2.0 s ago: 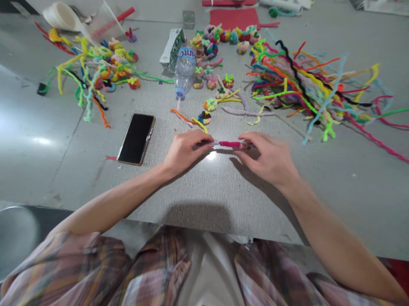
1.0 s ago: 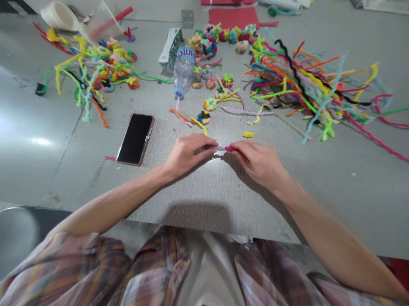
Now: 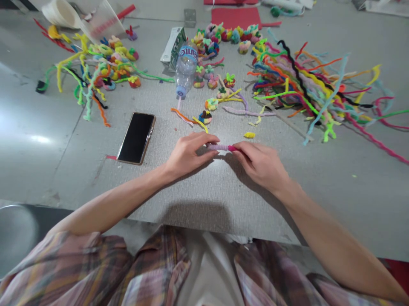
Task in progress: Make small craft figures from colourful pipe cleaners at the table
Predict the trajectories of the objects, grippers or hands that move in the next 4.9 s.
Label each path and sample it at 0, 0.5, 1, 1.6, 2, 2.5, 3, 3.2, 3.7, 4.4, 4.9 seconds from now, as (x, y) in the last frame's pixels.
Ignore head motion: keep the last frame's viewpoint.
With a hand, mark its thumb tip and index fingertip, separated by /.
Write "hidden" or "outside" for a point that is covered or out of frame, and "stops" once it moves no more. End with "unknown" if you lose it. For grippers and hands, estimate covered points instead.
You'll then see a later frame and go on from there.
left hand: (219, 151)/(219, 144) (219, 150)/(218, 147) (219, 151)/(218, 148) (219, 153)/(220, 150) (220, 149)/(217, 149) (217, 149)/(215, 149) (213, 151)/(216, 151) (213, 151)/(215, 151) (209, 152)/(211, 152) (217, 149)/(213, 149) (218, 152)/(215, 151)

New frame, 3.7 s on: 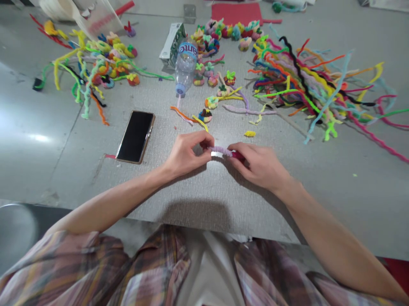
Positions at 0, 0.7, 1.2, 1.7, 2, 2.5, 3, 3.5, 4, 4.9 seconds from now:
light blue pipe cleaner with pink and lavender coils: (227, 152) (227, 147) (227, 149) (229, 145) (228, 145) (229, 146) (229, 161) (224, 154) (225, 151) (227, 146)
left hand: (209, 151)/(212, 151) (217, 147)/(213, 148) (218, 151)/(215, 150) (210, 148)/(213, 146) (211, 147)/(212, 148) (212, 144)/(212, 146) (219, 157)/(218, 159) (215, 153)/(217, 156) (211, 148)/(213, 150) (205, 141)/(206, 144)
right hand: (230, 158)/(227, 154) (234, 152)/(232, 152) (232, 154)/(230, 154) (236, 151)/(233, 151) (235, 151)/(232, 151) (235, 151)/(232, 152) (219, 161)/(221, 156) (223, 158)/(224, 158) (228, 155)/(227, 156) (234, 152)/(229, 152)

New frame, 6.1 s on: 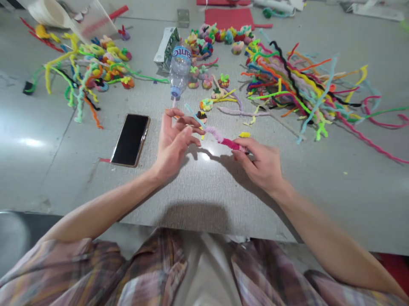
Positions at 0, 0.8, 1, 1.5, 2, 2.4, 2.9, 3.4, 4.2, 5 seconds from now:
light blue pipe cleaner with pink and lavender coils: (220, 139) (206, 135) (211, 142) (215, 149) (216, 152) (216, 158) (220, 156) (217, 153) (217, 154) (220, 155)
small yellow pipe cleaner coil: (245, 134) (242, 135) (236, 140) (228, 151) (227, 153) (223, 156) (215, 155) (209, 155) stops
left hand: (191, 125)/(187, 117) (199, 138)/(204, 143) (199, 145)/(204, 146) (200, 149)/(207, 152) (205, 153)/(206, 157) (210, 159)/(212, 160) (215, 160)/(212, 156) (211, 157)/(210, 154) (210, 156)/(206, 154) (215, 161)/(205, 161)
right hand: (232, 150)/(229, 148) (243, 138)/(242, 137) (234, 143)/(235, 142) (227, 154)/(227, 155) (225, 154)/(224, 155) (220, 160)/(221, 159) (221, 156)/(224, 161) (229, 152)/(233, 159) (226, 154)/(231, 162) (224, 163)/(225, 152)

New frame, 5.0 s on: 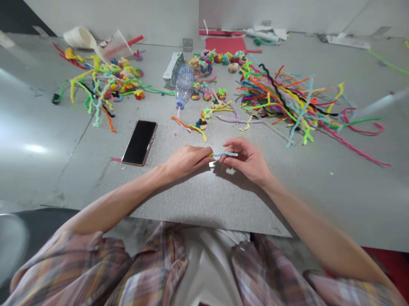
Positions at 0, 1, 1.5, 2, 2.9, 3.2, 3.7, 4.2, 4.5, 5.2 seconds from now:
light blue pipe cleaner with pink and lavender coils: (219, 155) (212, 140) (206, 146) (201, 142) (210, 159) (218, 162) stops
small yellow pipe cleaner coil: (211, 155) (226, 143) (218, 153) (215, 151) hidden hidden hidden hidden hidden hidden
left hand: (215, 160)/(206, 161) (201, 135)/(201, 133) (199, 135)/(197, 134) (190, 123)/(188, 127) (219, 159)/(215, 167) (221, 166)/(212, 174) stops
right hand: (222, 160)/(223, 152) (240, 138)/(238, 141) (217, 160)/(218, 154) (222, 156)/(222, 162) (228, 159)/(227, 160) (224, 163)/(221, 167) stops

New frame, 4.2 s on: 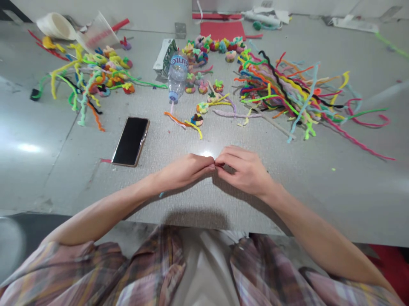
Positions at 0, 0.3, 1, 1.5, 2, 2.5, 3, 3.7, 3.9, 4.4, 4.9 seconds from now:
light blue pipe cleaner with pink and lavender coils: (213, 164) (213, 165) (214, 164) (214, 163) (214, 162) (212, 145) (216, 137) (216, 153) (216, 157) (216, 157) (215, 160)
small yellow pipe cleaner coil: hidden hidden hidden hidden hidden (193, 152) (199, 133) (204, 139) (208, 143) (213, 149) (213, 154)
left hand: (216, 168)/(205, 176) (216, 169)/(205, 176) (216, 166)/(206, 174) (214, 165)/(207, 172) (215, 164)/(206, 173) (190, 126)/(213, 136) (193, 128)/(200, 129) (207, 141)/(204, 139) (211, 144)/(205, 144) (215, 147)/(216, 148) (217, 156)/(214, 159)
right hand: (217, 165)/(217, 170) (218, 165)/(217, 171) (220, 164)/(220, 169) (223, 162)/(221, 163) (217, 160)/(220, 165) (238, 139)/(243, 143) (244, 132)/(249, 136) (227, 141)/(233, 145) (224, 141)/(230, 146) (220, 148)/(225, 145) (215, 154)/(218, 152)

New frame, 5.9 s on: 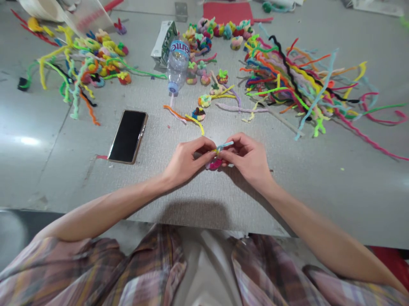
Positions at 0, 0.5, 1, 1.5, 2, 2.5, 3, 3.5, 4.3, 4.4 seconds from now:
light blue pipe cleaner with pink and lavender coils: (215, 162) (214, 160) (204, 155) (203, 154) (202, 154) (205, 157) (207, 163) (201, 155) stops
right hand: (216, 152)/(226, 147) (215, 154)/(219, 154) (217, 154)/(222, 155) (214, 154)/(222, 156) (215, 155)/(222, 159) (215, 157)/(223, 163) (215, 156)/(220, 160) (218, 157)/(221, 162) (222, 158)/(223, 164) (221, 158)/(224, 164)

